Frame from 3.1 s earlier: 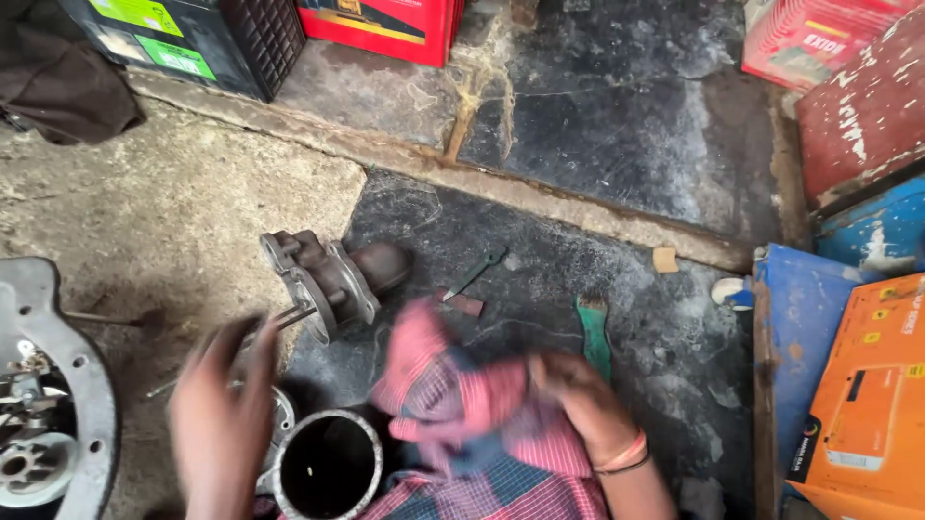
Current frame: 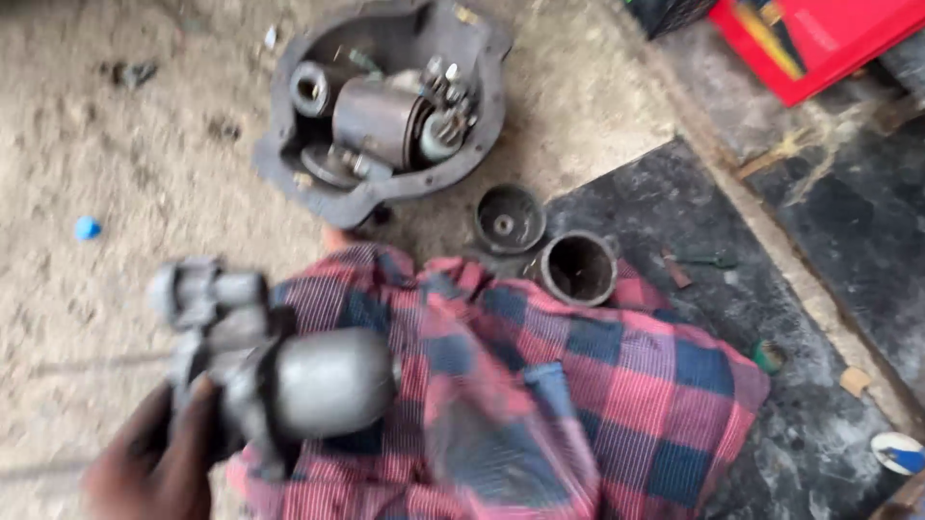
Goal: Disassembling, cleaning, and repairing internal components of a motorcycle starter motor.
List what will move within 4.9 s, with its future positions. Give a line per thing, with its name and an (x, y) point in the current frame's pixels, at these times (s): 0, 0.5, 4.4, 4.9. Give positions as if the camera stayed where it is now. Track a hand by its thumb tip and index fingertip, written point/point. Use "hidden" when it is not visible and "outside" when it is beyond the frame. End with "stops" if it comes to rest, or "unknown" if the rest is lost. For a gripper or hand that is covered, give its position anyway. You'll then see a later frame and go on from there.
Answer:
gray metal starter motor housing with long bolts: (267, 373) (361, 326) (289, 413) (254, 372)
pink and blue checkered rag: (499, 426) (415, 369) hidden hidden
left hand: (195, 390)/(184, 377) (341, 340)/(322, 333) (274, 412)/(248, 374) (229, 374)/(232, 363)
right hand: (664, 470)/(639, 420) (419, 402)/(410, 372) unknown

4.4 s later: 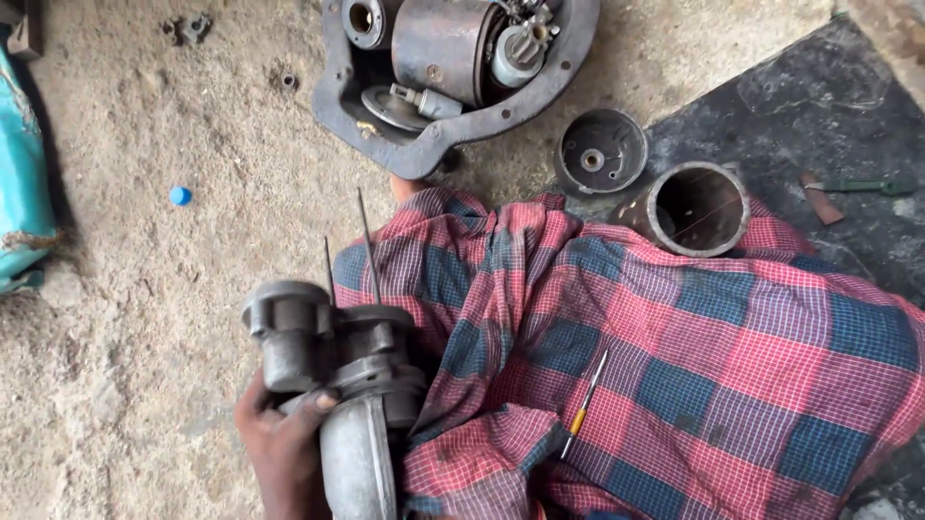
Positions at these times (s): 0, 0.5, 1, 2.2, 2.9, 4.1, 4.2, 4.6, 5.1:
gray metal starter motor housing with long bolts: (347, 397) (312, 353) (323, 337) (328, 356) (382, 370) (423, 395) (428, 393) (421, 397) (398, 408)
pink and blue checkered rag: hidden hidden hidden (422, 372) (450, 309) (429, 240) (413, 240) (426, 322) (410, 337)
left hand: (331, 397)/(308, 354) (287, 356)/(295, 341) (270, 310)/(306, 303) (305, 355)/(310, 354) (274, 337)/(351, 291) (362, 312)/(382, 293) (363, 311)/(378, 291) (367, 318)/(361, 295) (358, 333)/(361, 306)

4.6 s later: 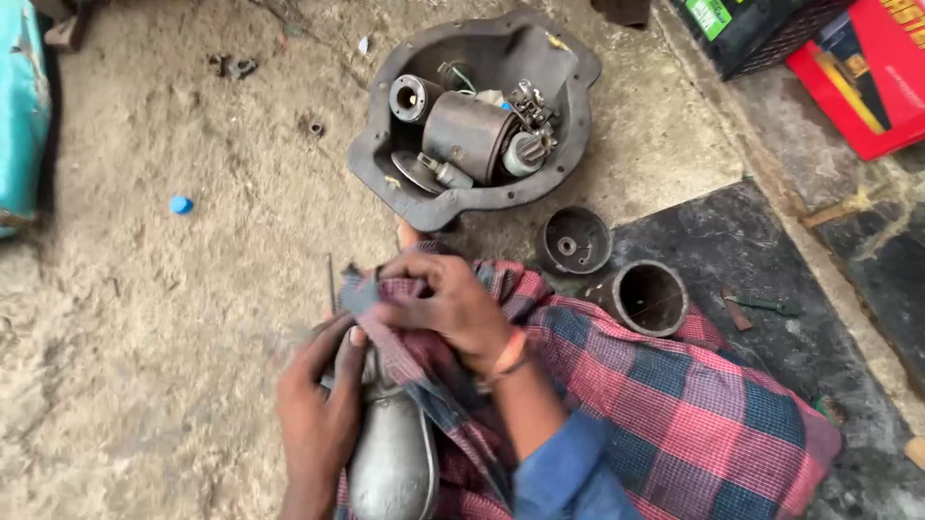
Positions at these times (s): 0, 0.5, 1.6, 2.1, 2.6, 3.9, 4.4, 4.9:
gray metal starter motor housing with long bolts: (387, 419) (357, 432) (335, 424) (317, 384) (343, 407) hidden (401, 327) (410, 320)
pink and blue checkered rag: (405, 347) (384, 361) (381, 357) (460, 325) (437, 364) (389, 421) (428, 428) (444, 438)
left hand: (348, 338)/(342, 318) (330, 354)/(333, 329) (304, 342)/(295, 327) (264, 359)/(276, 337) (281, 366)/(289, 342) unknown
right hand: (379, 313)/(369, 287) (397, 346)/(381, 312) (354, 347)/(329, 301) (489, 301)/(483, 284) (402, 478)/(401, 398) (380, 453)/(379, 416) (430, 400)/(413, 393) (462, 425)/(447, 414)

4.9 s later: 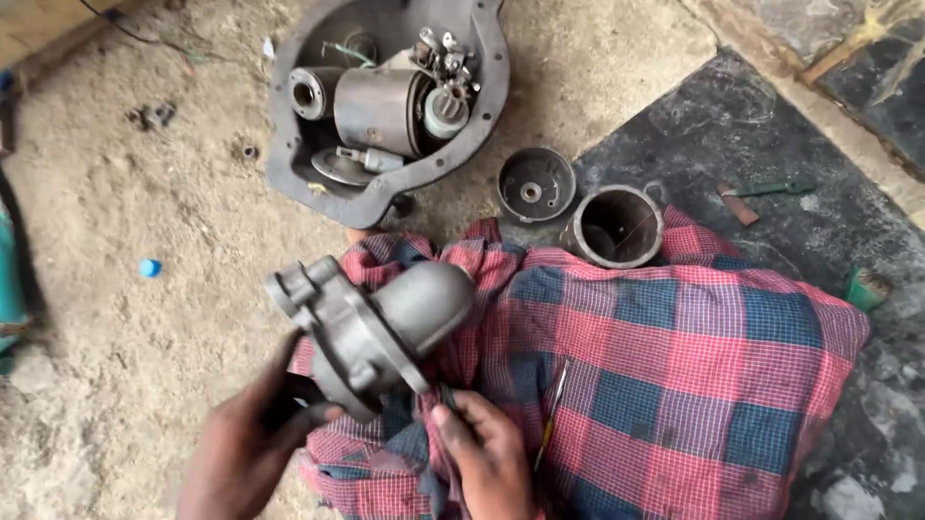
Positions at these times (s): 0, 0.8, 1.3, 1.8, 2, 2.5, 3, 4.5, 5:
gray metal starter motor housing with long bolts: (369, 329) (366, 317) (339, 307) (325, 298) (335, 302) (334, 315) (324, 328) (322, 329) (345, 344)
pink and blue checkered rag: (431, 433) (401, 381) (401, 349) (386, 365) (380, 378) (418, 274) (370, 276) (506, 291) (419, 388)
left hand: (336, 416)/(295, 332) (341, 417)/(311, 319) (286, 386)/(258, 309) (271, 357)/(251, 298) (272, 357)/(256, 301) (297, 365)/(272, 302) (299, 379)/(284, 312) (270, 384)/(256, 326) (276, 400)/(281, 326)
right hand: (444, 417)/(431, 410) (401, 428)/(389, 395) (406, 411)/(385, 377) (391, 396)/(368, 343) (370, 376)/(357, 315) (431, 330)/(438, 278) (354, 310)/(355, 277) (523, 309)/(513, 288) (419, 404)/(397, 341)

